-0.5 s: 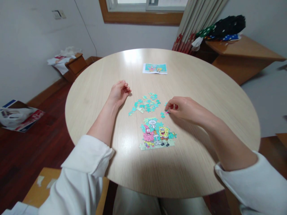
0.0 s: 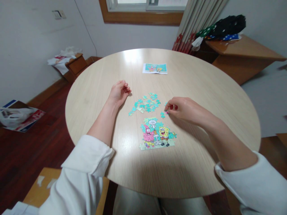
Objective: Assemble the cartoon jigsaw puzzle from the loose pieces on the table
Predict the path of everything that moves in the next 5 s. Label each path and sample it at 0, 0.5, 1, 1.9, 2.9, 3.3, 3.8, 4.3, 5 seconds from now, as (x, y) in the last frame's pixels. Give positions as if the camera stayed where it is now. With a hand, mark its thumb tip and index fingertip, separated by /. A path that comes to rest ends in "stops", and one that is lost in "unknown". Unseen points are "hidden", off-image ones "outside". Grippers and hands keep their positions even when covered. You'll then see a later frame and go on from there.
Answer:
teal jigsaw piece: (162, 115) (162, 115) (162, 115) (162, 115) (163, 114) (163, 114) (163, 113) (162, 113) (161, 109)
left hand: (128, 78)/(123, 84) (127, 79)/(123, 84) (124, 75)/(122, 84) (130, 83)/(124, 83) (129, 82)/(122, 85) (129, 83)/(123, 85) stops
right hand: (169, 110)/(166, 113) (169, 111)/(166, 113) (167, 111)/(165, 114) (163, 117)/(161, 114) (162, 116)/(161, 113) (162, 116)/(161, 113) (163, 116)/(162, 114) (163, 116)/(162, 112) (161, 112)/(158, 113)

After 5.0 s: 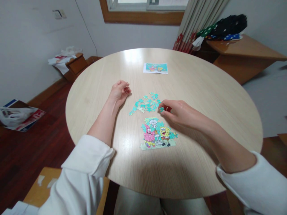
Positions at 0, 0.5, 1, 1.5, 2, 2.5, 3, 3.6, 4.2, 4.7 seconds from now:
teal jigsaw piece: (161, 109) (161, 105) (161, 111) (159, 113) (160, 113) (160, 114) (161, 115) (163, 116) stops
right hand: (162, 112)/(158, 113) (161, 108)/(156, 105) (163, 112)/(158, 110) (161, 114)/(160, 113) (162, 113)/(159, 113) (161, 115)/(158, 115) (162, 116)/(160, 116) (173, 102)/(170, 103) (173, 107)/(172, 108) (175, 109)/(171, 109)

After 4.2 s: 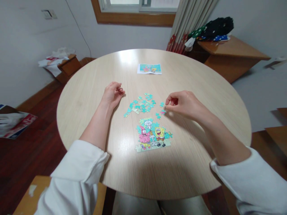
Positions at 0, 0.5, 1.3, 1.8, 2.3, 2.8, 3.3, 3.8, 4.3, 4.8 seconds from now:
teal jigsaw piece: (153, 103) (153, 103) (154, 101) (159, 101) (159, 98) (160, 96) (157, 99) (157, 99) (158, 98) (153, 105)
right hand: (167, 107)/(167, 108) (169, 108)/(165, 110) (159, 102)/(151, 102) (158, 102)/(156, 101) (161, 100)/(157, 100) (162, 97)/(158, 96) (160, 99)/(156, 100) (158, 101)/(156, 101) (156, 102)/(157, 98) (152, 108)/(151, 104)

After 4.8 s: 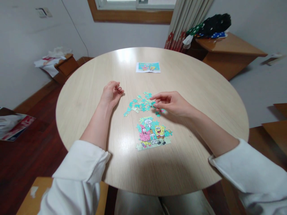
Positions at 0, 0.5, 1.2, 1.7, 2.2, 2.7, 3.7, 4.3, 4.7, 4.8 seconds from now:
teal jigsaw piece: (152, 103) (140, 120) (151, 105) (148, 107) (150, 107) (154, 106) (154, 111) (155, 111) (156, 109) (156, 109)
right hand: (152, 106)/(150, 103) (138, 123)/(137, 121) (149, 105)/(148, 104) (146, 108)/(144, 109) (149, 109)/(146, 108) (151, 109)/(151, 107) (152, 112)/(153, 110) (154, 113)/(154, 114) (156, 113)/(156, 111) (156, 113)/(156, 111)

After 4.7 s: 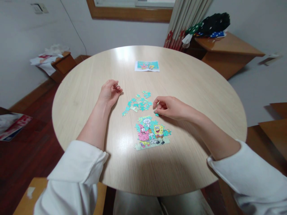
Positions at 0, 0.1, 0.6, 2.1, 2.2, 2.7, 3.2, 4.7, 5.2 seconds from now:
teal jigsaw piece: (157, 115) (157, 115) (157, 115) (157, 113) (157, 112) (156, 112) (155, 110) (151, 102) (151, 99)
left hand: (120, 81)/(112, 84) (120, 81)/(112, 84) (120, 82)/(112, 85) (120, 81)/(112, 85) (120, 81)/(112, 85) (119, 82)/(112, 84) (119, 82)/(112, 85) (148, 103)/(149, 103) (146, 100)/(147, 99)
right hand: (155, 112)/(155, 110) (155, 112)/(155, 110) (155, 112)/(155, 111) (158, 115)/(156, 113) (158, 116)/(156, 113) (158, 116)/(156, 112) (158, 114)/(154, 111) (148, 106)/(145, 96) (149, 101)/(146, 93)

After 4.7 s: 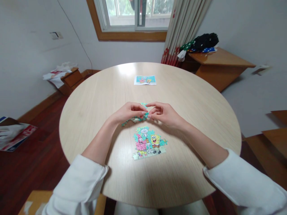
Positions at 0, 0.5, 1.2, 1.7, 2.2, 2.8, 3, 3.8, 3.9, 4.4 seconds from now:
teal jigsaw piece: (147, 114) (146, 112) (147, 108) (147, 109) (147, 109) (146, 109) stops
left hand: (145, 114)/(147, 114) (144, 111)/(144, 111) (144, 110)/(143, 110) (142, 107)/(140, 107) (143, 108)/(141, 109) stops
right hand: (145, 117)/(143, 107) (146, 112)/(144, 105) (148, 109)/(145, 105) (146, 110)/(149, 110) (148, 109)/(149, 110) (146, 110)/(148, 114) (145, 111)/(148, 113) (146, 109)/(149, 112) (146, 109)/(149, 112) (148, 109)/(148, 111)

